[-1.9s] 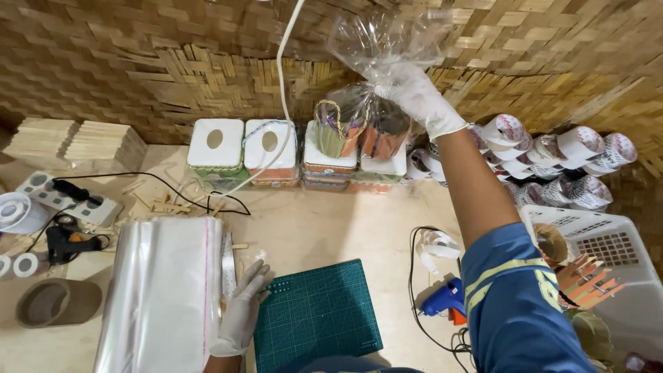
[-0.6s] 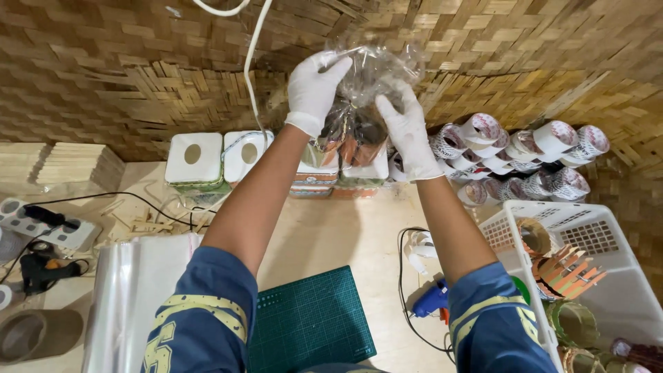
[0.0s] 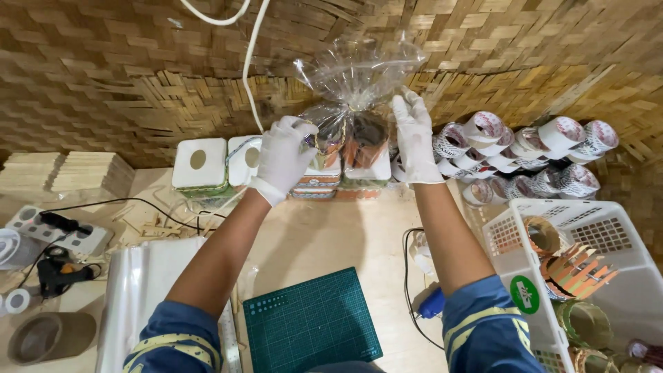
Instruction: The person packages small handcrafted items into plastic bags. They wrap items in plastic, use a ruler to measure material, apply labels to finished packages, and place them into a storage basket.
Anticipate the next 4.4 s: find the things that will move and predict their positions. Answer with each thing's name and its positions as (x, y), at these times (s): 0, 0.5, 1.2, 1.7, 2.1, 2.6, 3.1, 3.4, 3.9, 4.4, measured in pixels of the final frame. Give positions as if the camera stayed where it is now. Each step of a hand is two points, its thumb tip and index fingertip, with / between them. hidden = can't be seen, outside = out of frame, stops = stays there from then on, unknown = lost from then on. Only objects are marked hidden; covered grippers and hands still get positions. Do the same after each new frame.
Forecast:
clear gift bag of handcrafted cups: (350, 114) (358, 116) (338, 155) stops
white roll of sticker labels: (422, 252) (422, 252) (422, 252) (422, 252) (422, 252) (422, 252) (422, 252) (422, 252) (457, 289) (482, 300)
left hand: (313, 151)/(314, 134) (343, 112)/(354, 78) (298, 114)/(304, 88) (299, 199)/(295, 187) (303, 203)/(290, 183) (303, 214)/(285, 191) (266, 331)/(266, 313) (284, 339)/(286, 322) (298, 357)/(300, 344) (331, 336)/(334, 326)
right hand: (393, 95)/(401, 89) (364, 117)/(364, 111) (408, 154)/(404, 145) (385, 181)/(398, 175) (381, 177)/(393, 172) (380, 182)/(396, 175) (417, 337)/(419, 328) (452, 339)/(453, 331) (426, 263)/(424, 282) (440, 300)/(439, 295)

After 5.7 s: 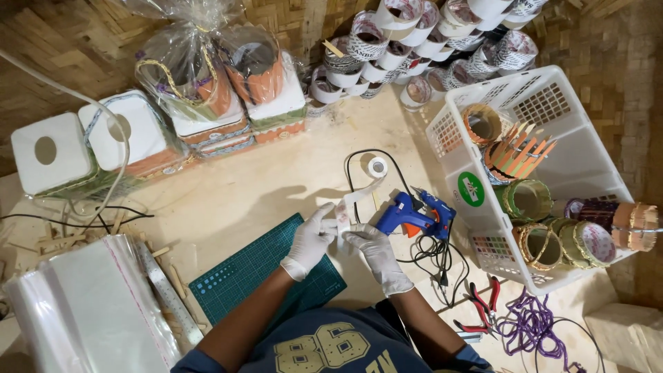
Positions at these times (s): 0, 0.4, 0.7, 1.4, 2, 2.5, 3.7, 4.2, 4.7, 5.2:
white roll of sticker labels: (377, 167) (378, 167) (377, 167) (377, 167) (378, 167) (376, 169) (334, 234) stops
small round pink sticker: hidden hidden hidden (353, 225) (358, 225) (345, 214) (304, 263) (294, 270) (261, 150) (207, 111)
left hand: (329, 235)/(333, 203) (337, 229)/(334, 207) (344, 234)/(340, 211) (350, 233)/(349, 223) (356, 232)/(350, 229) (342, 217)/(340, 214) (274, 284)/(293, 280) (267, 294)/(256, 292) (241, 254)/(234, 256) (214, 292)/(210, 294)
right hand: (340, 237)/(345, 227) (347, 238)/(351, 231) (345, 245)/(348, 234) (356, 232)/(357, 227) (356, 234)/(356, 229) (357, 232)/(357, 228) (322, 268)/(318, 253) (301, 273)/(300, 269) (265, 155)/(271, 144) (218, 113)/(215, 109)

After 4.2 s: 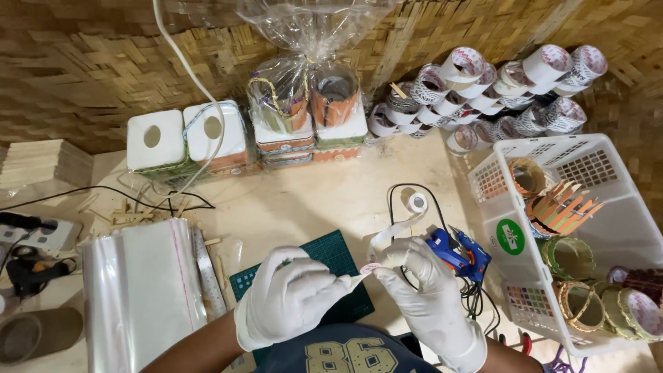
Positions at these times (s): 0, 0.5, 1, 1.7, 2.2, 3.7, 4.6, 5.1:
clear gift bag of handcrafted cups: (306, 75) (306, 75) (306, 75) (306, 75) (306, 75) (304, 77) (317, 84) (309, 88)
small round pink sticker: (370, 268) (347, 168) (299, 131) (279, 126) (288, 127) (293, 128) (311, 138) hidden
left hand: (346, 283)/(340, 278) (313, 252)/(308, 252) (277, 284)/(273, 285) (276, 286)/(275, 286) (282, 284)/(281, 284) (283, 289)/(282, 287) (300, 127)/(282, 76) (291, 124)/(278, 77)
right hand: (372, 274)/(374, 270) (349, 173)/(356, 165) (309, 134)/(306, 131) (284, 129)/(286, 124) (296, 129)/(295, 125) (294, 130)/(307, 134) (317, 141)/(312, 140) (315, 145)/(313, 145)

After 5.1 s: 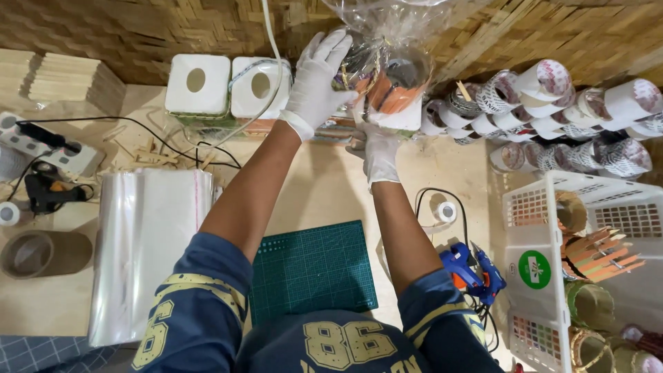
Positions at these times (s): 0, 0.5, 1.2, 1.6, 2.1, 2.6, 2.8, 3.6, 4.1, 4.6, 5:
clear gift bag of handcrafted cups: (378, 60) (374, 64) (370, 62) (364, 61) (373, 50) stops
left hand: (348, 96)/(350, 40) (346, 93)/(348, 43) (348, 102)/(299, 30) (343, 101)/(280, 29) (341, 96)/(296, 49) (338, 97)/(315, 49) (330, 95)/(311, 48) (331, 86)/(331, 79) (303, 130)/(318, 99) (282, 246)/(287, 239) (301, 214)/(302, 198)
right hand: (364, 124)/(362, 123) (375, 143)/(369, 143) (376, 198)/(368, 210) (377, 203)/(368, 215) (353, 109)/(360, 114) (352, 99)/(356, 109) (362, 102)/(365, 113) (403, 80)/(410, 78) (423, 165)/(444, 140) (387, 272)/(406, 255) (386, 242)/(399, 233)

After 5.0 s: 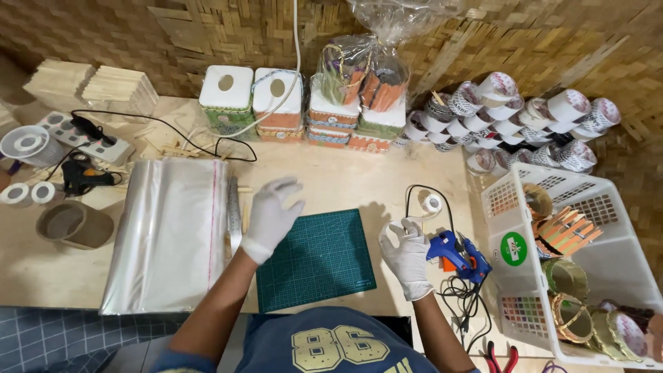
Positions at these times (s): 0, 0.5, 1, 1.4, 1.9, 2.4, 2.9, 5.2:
clear gift bag of handcrafted cups: (368, 60) (393, 47) (384, 34) (376, 24) (379, 33) (369, 59) stops
left hand: (304, 199)/(304, 185) (388, 16)/outside (368, 36)/(368, 41) (319, 16)/outside outside (191, 138)/(187, 130) (179, 166)/(173, 154) (178, 200)/(171, 189)
right hand: (380, 237)/(390, 227) (428, 62)/(434, 40) outside outside (413, 8)/outside (432, 167)/(436, 157) (329, 168)/(331, 151) (418, 196)/(429, 194)

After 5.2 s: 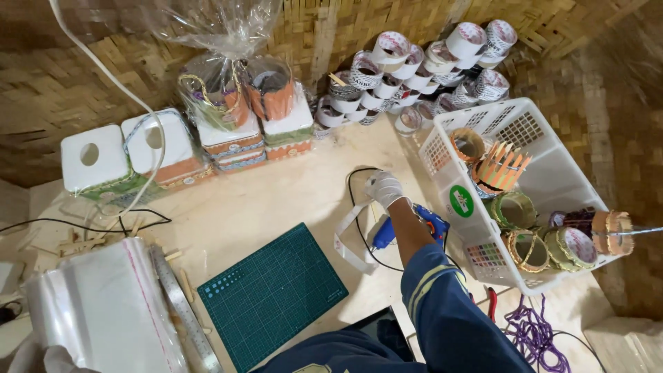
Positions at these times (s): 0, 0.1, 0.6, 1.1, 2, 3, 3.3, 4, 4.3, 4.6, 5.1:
white roll of sticker labels: (373, 186) (364, 180) (372, 205) (358, 240) (335, 230) (296, 254) (298, 248) (298, 243) (293, 257) (295, 249) (303, 240)
left hand: (66, 341)/(55, 329) (77, 337)/(67, 325) (365, 228)/(360, 201) (359, 238)/(356, 238) (332, 238)/(337, 234) (298, 255)/(304, 248) (294, 254)/(299, 250) (303, 257)/(300, 236) (296, 250)/(305, 251) (305, 260)/(305, 242) (306, 260)/(310, 241)
right hand: (362, 186)/(373, 180) (360, 181)/(365, 176) (362, 220)/(375, 186) (359, 247)/(359, 219) (333, 240)/(331, 209) (304, 275)/(295, 234) (296, 270)/(294, 229) (298, 266)/(297, 230) (300, 268)/(285, 246) (312, 265)/(303, 227) (312, 246)/(306, 216)

